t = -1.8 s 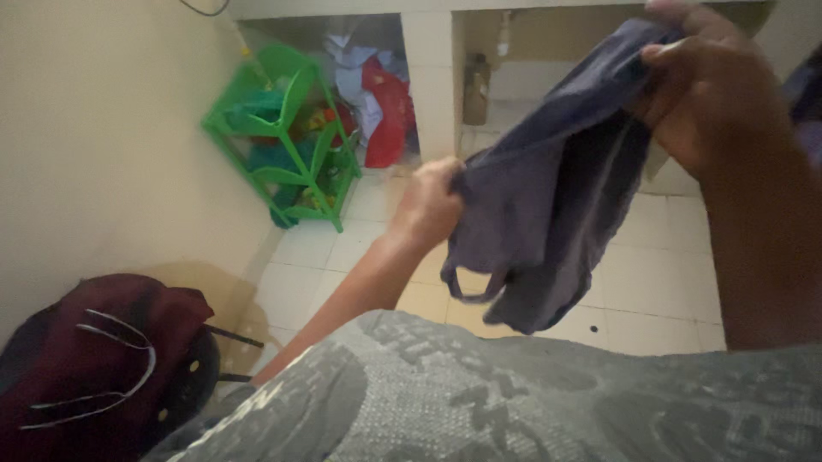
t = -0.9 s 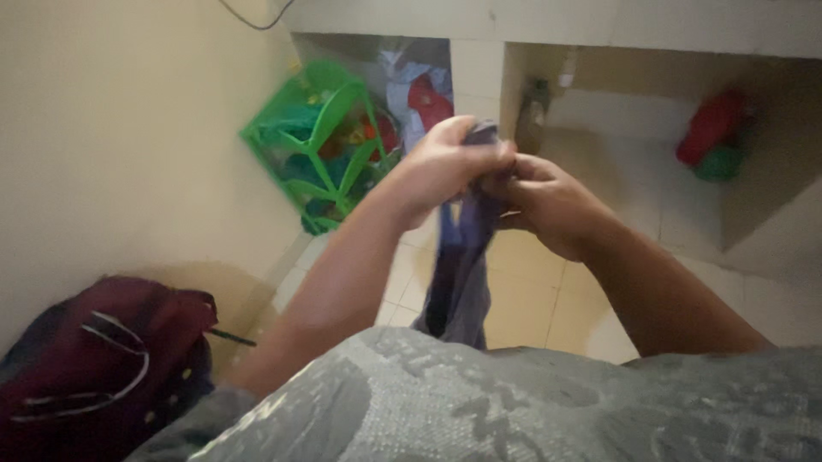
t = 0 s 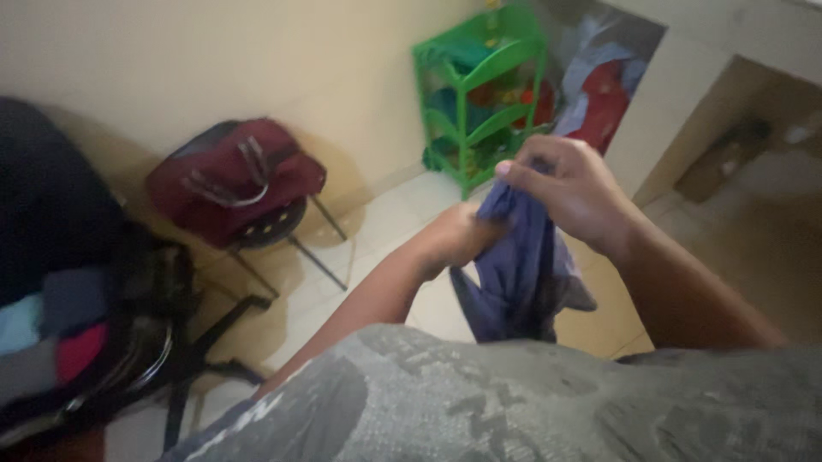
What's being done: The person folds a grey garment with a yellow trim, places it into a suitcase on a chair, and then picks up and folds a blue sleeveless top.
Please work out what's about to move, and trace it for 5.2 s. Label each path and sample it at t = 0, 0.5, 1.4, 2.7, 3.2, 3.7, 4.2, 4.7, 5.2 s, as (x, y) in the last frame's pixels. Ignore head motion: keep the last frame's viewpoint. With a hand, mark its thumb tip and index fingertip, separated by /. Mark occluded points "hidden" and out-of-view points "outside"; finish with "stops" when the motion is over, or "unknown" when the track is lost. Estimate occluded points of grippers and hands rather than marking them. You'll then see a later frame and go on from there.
blue sleeveless top: (516, 263) (528, 265) (416, 333) (457, 318) outside outside outside outside outside
left hand: (510, 225)/(504, 231) (555, 231)/(570, 221) (387, 275)/(401, 273) (410, 295)/(443, 280) outside outside outside outside outside
right hand: (505, 163)/(521, 175) (432, 297)/(429, 301) (372, 348)/(371, 358) (419, 369)/(416, 397) (350, 389)/(329, 389) (386, 252)/(377, 252) outside outside outside

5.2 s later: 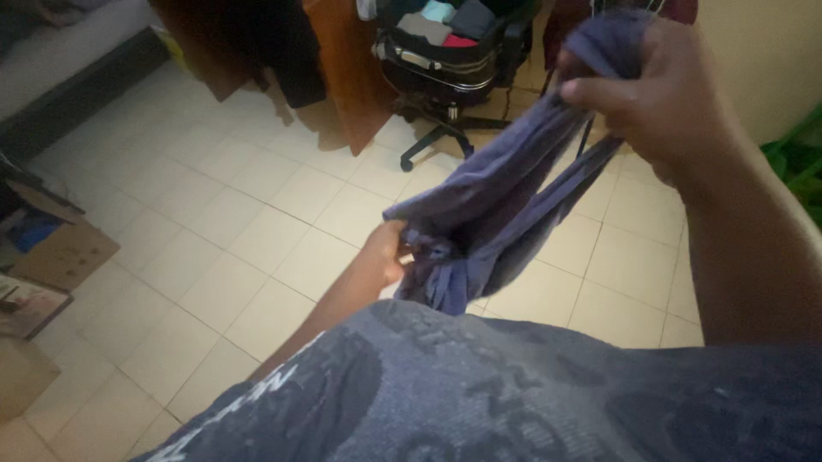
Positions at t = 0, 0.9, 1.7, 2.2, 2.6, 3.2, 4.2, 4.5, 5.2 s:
blue sleeveless top: (503, 193) (539, 171) (610, 168) (628, 166) (670, 156) (666, 160) (669, 202) (638, 201) (549, 179)
left hand: (404, 224)/(415, 225) (463, 226)/(472, 232) (491, 142)/(510, 148) (671, 77)/(687, 49) (551, 244)/(561, 243) (605, 151)/(621, 153) (654, 81)/(641, 126) (615, 109)/(620, 147) (408, 103)/(399, 95)
right hand: (571, 83)/(572, 70) (593, 46)/(600, 76) (785, 2)/(788, 24) (651, 123)/(660, 97) (708, 69)/(708, 71) (734, 80)/(739, 79) (663, 140)/(660, 131) (666, 136)/(666, 130) (754, 99)/(749, 98)

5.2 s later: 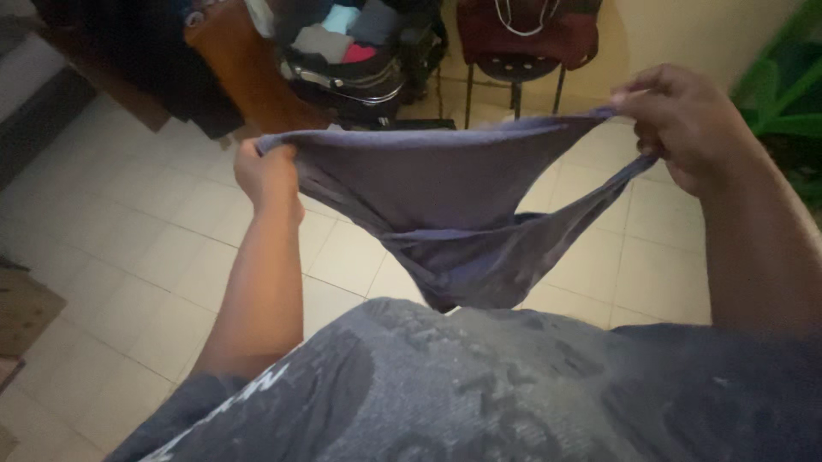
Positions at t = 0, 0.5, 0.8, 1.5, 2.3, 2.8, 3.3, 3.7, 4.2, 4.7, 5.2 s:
blue sleeveless top: (443, 205) (405, 185) (389, 194) (402, 194) (385, 159) (401, 128) (391, 176) (361, 155) (318, 179) (302, 185) (304, 162)
left hand: (290, 146)/(278, 139) (201, 131)/(277, 129) (226, 141)/(275, 158) (244, 187)/(245, 186) (252, 111)/(260, 123) (367, 20)/(402, 42) (345, 157)/(342, 158) (296, 75)/(326, 81) (278, 128)/(301, 138) (249, 142)/(270, 141) (220, 235)/(239, 234)
right hand: (621, 100)/(620, 97) (588, 30)/(556, 35) (571, 28)/(524, 22) (507, 51)/(489, 32) (508, 2)/outside (405, 168)/(389, 158) (373, 156)/(359, 148) (344, 159)/(334, 149) (308, 158)/(301, 148) (283, 162)/(276, 161) (322, 36)/(330, 49)

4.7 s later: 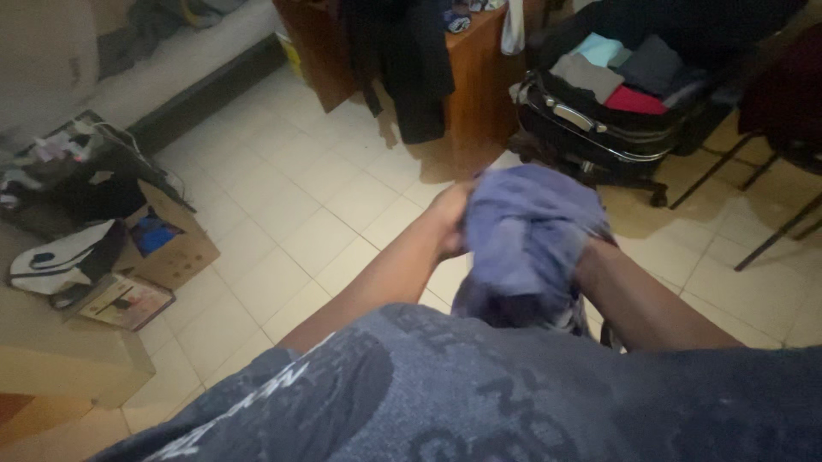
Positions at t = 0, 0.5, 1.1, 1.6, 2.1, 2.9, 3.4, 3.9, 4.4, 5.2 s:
blue sleeveless top: (529, 244) (529, 213) (595, 311) (643, 350) outside (786, 441) outside (762, 374) (700, 294) (706, 216)
left hand: (488, 179)/(512, 184) (391, 242)/(406, 245) (416, 148)/(434, 154) (733, 197)/(760, 221) (590, 369)/(572, 355) (636, 358)/(635, 361) (718, 433)/(717, 397) (619, 207)/(631, 245) (520, 149)/(524, 151) (553, 81)/(580, 73)
right hand: (522, 215)/(506, 206) (681, 106)/(654, 113) outside (724, 281)/(679, 287) outside outside outside outside outside outside

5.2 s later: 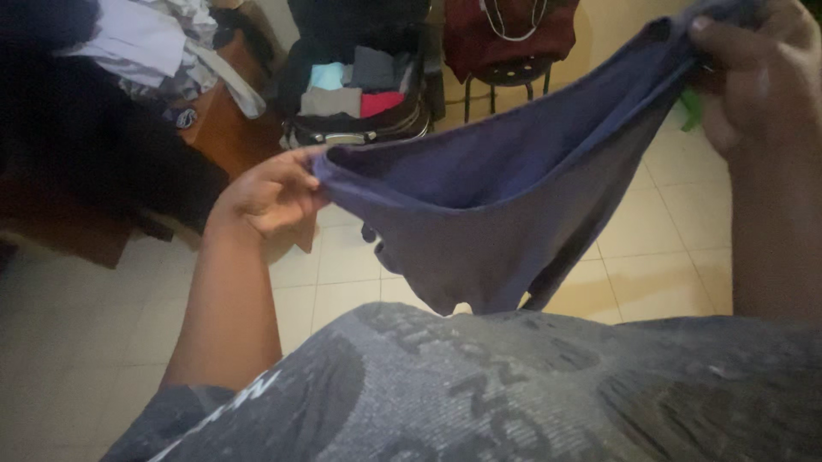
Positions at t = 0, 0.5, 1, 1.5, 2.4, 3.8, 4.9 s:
blue sleeveless top: (501, 199) (524, 187) (546, 182) (580, 166) (541, 111) (530, 177) (710, 137)
left hand: (317, 170)/(332, 149) (343, 150)/(342, 140) (435, 113)/(443, 119) (570, 47)/(571, 57) (479, 22)/(498, 10) (513, 117)/(486, 95) (762, 32)/outside
right hand: (698, 38)/(704, 28) (705, 40)/(689, 28) (654, 46)/(660, 41) (597, 42)/(582, 27) (604, 48)/(606, 41) (644, 65)/(640, 60) outside

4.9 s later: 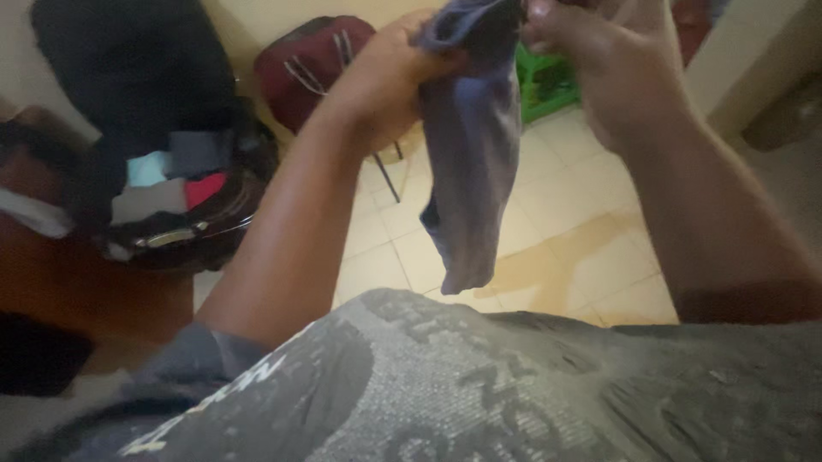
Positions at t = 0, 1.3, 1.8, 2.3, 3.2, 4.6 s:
blue sleeveless top: (471, 141) (524, 132) (504, 102) (514, 74) (578, 71) (517, 71)
left hand: (467, 56)/(483, 24) (543, 45)/(545, 65) (491, 23)/(523, 67) outside (536, 43)/outside (495, 63)/(470, 62)
right hand: (533, 20)/(533, 9) (553, 117)/(518, 130) outside/(514, 26) (579, 3)/(553, 14) outside outside

